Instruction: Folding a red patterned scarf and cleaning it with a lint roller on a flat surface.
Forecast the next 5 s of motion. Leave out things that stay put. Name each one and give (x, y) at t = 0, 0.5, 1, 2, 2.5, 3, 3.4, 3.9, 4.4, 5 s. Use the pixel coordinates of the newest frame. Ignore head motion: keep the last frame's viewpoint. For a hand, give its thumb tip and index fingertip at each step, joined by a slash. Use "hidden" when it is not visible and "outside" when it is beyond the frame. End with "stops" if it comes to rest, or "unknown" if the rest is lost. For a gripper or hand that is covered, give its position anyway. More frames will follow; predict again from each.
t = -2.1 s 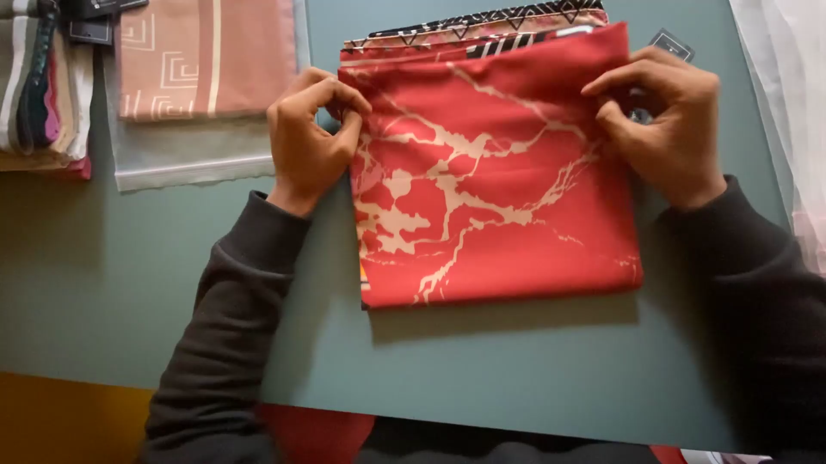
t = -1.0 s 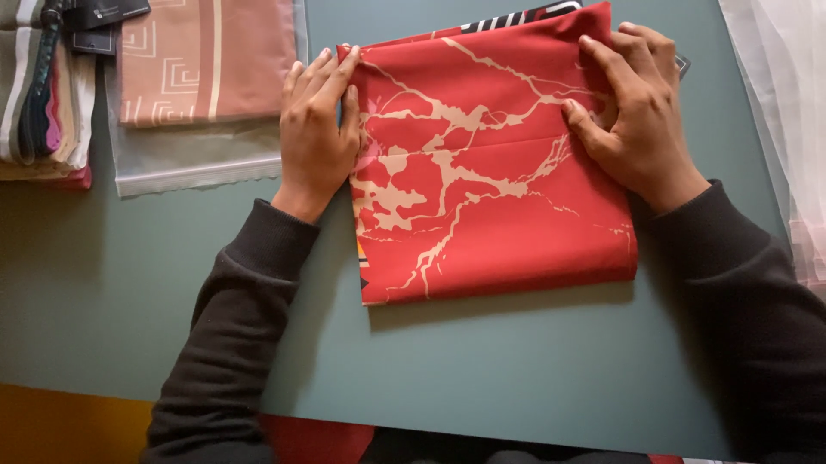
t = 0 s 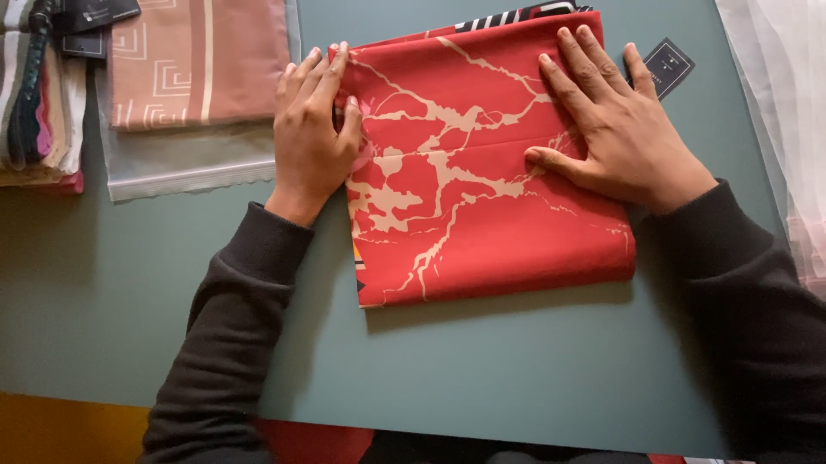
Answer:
red patterned scarf: (483, 160) (480, 157) (485, 158) (470, 160) (482, 153) (473, 140) (483, 153) (483, 160) stops
white lint roller: hidden hidden hidden hidden hidden hidden hidden hidden (679, 133) (489, 280)
left hand: (349, 100)/(344, 45) (454, 160)/(426, 75) (457, 168)/(421, 78) (483, 248)/(442, 132) (493, 322)/(460, 177) (491, 284)/(453, 143) (489, 297)/(466, 156) (485, 291)/(464, 156) (438, 202)/(443, 146) (429, 195)/(441, 143)
right hand: (528, 157)/(541, 53) (476, 171)/(494, 56) (495, 165)/(509, 41) (505, 294)/(501, 142) (509, 333)/(491, 192) (504, 273)/(488, 148) (598, 208)/(647, 99) unknown

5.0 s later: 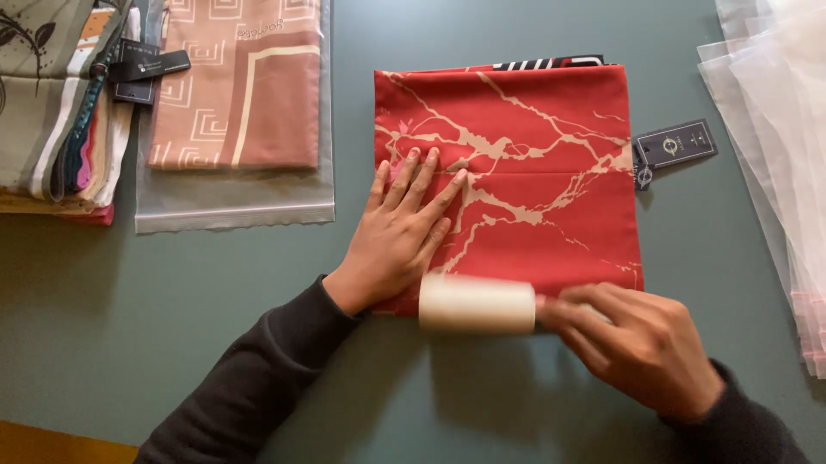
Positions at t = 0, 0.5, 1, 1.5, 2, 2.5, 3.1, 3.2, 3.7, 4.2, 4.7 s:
white lint roller: (497, 307) (457, 297) (540, 321) (592, 322) (675, 149) (599, 110) (527, 69) (499, 78) (463, 50) (572, 109) (555, 159)
left hand: (446, 220)/(463, 174) (425, 191)/(458, 164) (468, 245)/(459, 173) (481, 310)/(469, 188) (468, 297)/(458, 191) (469, 300)/(459, 189) (469, 288)/(455, 187) (469, 290)/(455, 187) (468, 292)/(456, 189) (441, 228)/(430, 165) (440, 229)/(433, 164)
right hand: (550, 315)/(543, 313) (521, 307)/(499, 304) (589, 316)/(598, 308) (639, 270)/(690, 297) (707, 224)/(716, 182) (642, 138)/(645, 127) (574, 82)/(582, 71) (559, 90)/(560, 75) (512, 61)/(516, 45) (630, 148)/(634, 132) (625, 191)/(603, 167)

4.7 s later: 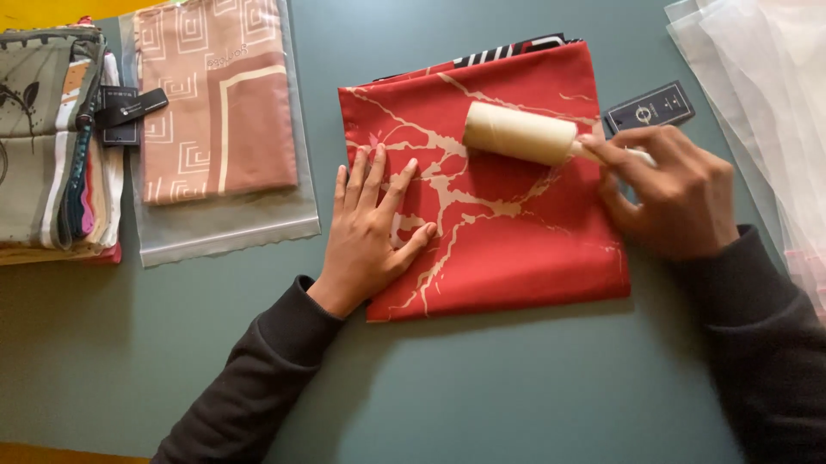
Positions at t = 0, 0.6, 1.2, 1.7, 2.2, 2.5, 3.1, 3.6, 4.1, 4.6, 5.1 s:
white lint roller: (537, 139) (533, 136) (514, 169) (590, 62) (484, 256) (430, 271) (422, 281) (412, 293) (406, 301) (411, 312) (513, 286)
left hand: (431, 225)/(415, 163) (432, 225)/(415, 162) (432, 225)/(415, 164) (428, 221)/(413, 169) (389, 191)/(383, 149) (379, 182)/(382, 148) (367, 179)/(382, 150) (371, 182)/(382, 148) (374, 182)/(383, 149) (374, 182)/(383, 148) (380, 184)/(377, 149)
right hand: (612, 162)/(586, 141) (608, 175)/(579, 146) (592, 186)/(570, 156) (647, 129)/(667, 79) (546, 249)/(553, 224) (504, 283)/(492, 263) (492, 294)/(479, 273) (490, 299)/(473, 278) (472, 305)/(463, 289) (475, 294)/(475, 278) (570, 205)/(578, 213)

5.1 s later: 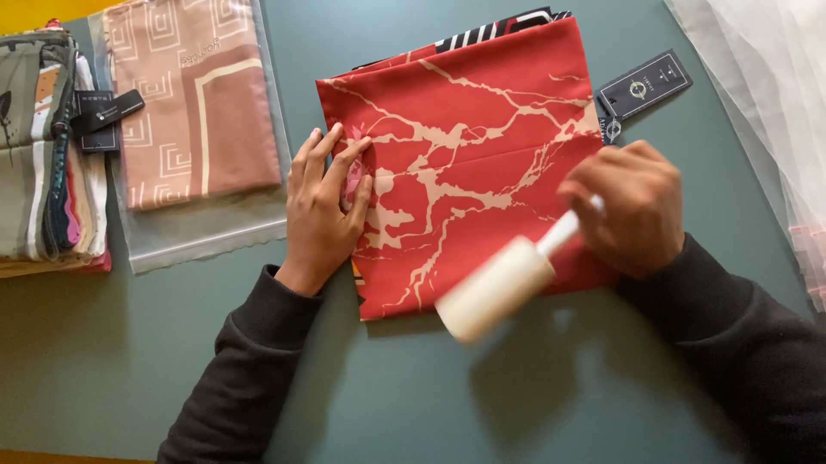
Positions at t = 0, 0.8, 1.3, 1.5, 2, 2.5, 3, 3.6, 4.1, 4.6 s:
white lint roller: (508, 277) (601, 258) (603, 242) (585, 234) (572, 227) (596, 36) (581, 27) (549, 75) (564, 58) (517, 96)
left hand: (369, 178)/(364, 141) (373, 178)/(365, 140) (385, 186)/(356, 128) (394, 193)/(360, 131) stops
right hand: (564, 192)/(573, 198) (653, 156)/(659, 172) (672, 117)/(655, 165) (643, 120)/(680, 162) (609, 123)/(664, 160) (653, 88)/(668, 66) (653, 87)/(649, 38) (635, 98)/(631, 64) (641, 89)/(642, 55) (602, 113)/(600, 85)

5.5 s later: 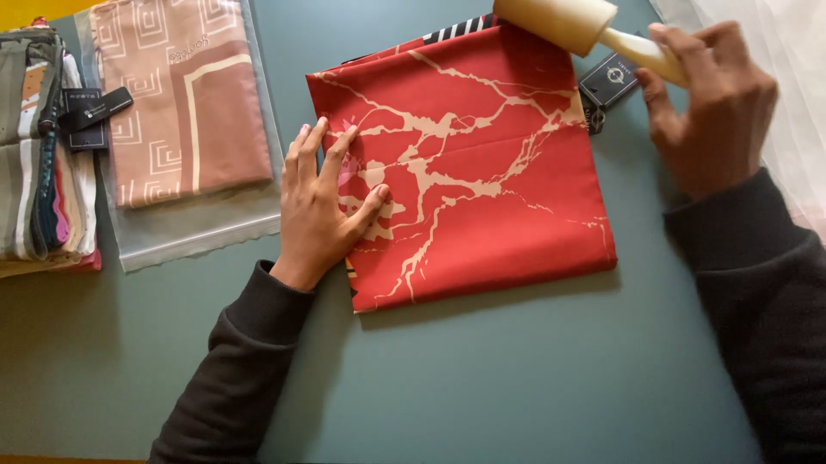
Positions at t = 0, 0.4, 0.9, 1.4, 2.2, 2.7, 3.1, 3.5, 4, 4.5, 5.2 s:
red patterned scarf: (461, 164) (461, 164) (461, 164) (459, 164) (473, 184) (470, 198) stops
white lint roller: (572, 22) (582, 16) (538, 199) (539, 176) (531, 129) (531, 114) (532, 149) (532, 86) (540, 104) (505, 225) (520, 225)
left hand: (382, 187)/(353, 131) (382, 187)/(354, 130) (381, 185)/(354, 131) (486, 358)/(512, 271) (378, 134)/(389, 118) (390, 138)/(394, 116) (388, 137)/(393, 116) (389, 135)/(394, 115) (386, 131)/(387, 103) (401, 143)/(390, 101) (397, 136)/(388, 111)
right hand: (643, 67)/(659, 24) (649, 63)/(663, 22) (588, 128)/(625, 140) (606, 108)/(634, 131) (592, 112)/(611, 108) (610, 110)/(603, 81) (609, 124)/(595, 89) (609, 98)/(606, 70) (627, 105)/(618, 74) (565, 177)/(590, 171) (574, 167)/(594, 161)

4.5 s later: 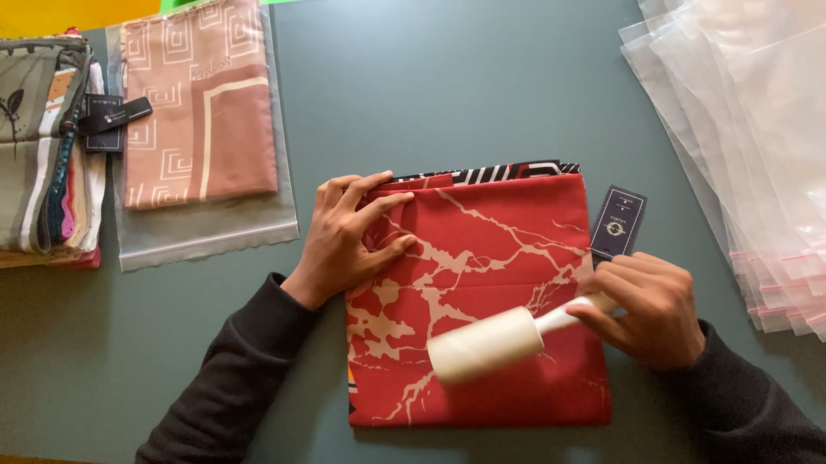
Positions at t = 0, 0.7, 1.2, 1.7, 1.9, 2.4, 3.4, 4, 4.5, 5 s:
white lint roller: (503, 338) (517, 328) (550, 261) (505, 392) (506, 402) (559, 229) (509, 282) (535, 251) (560, 207) (505, 228)
right hand: (565, 308)/(589, 299) (574, 283)/(593, 280) (616, 253)/(633, 257) (542, 344)/(574, 327) (547, 348)/(570, 337) (622, 254)/(630, 232) (581, 289)/(580, 257) (618, 264)/(610, 232) (632, 233)/(634, 212) (580, 255)/(575, 228)

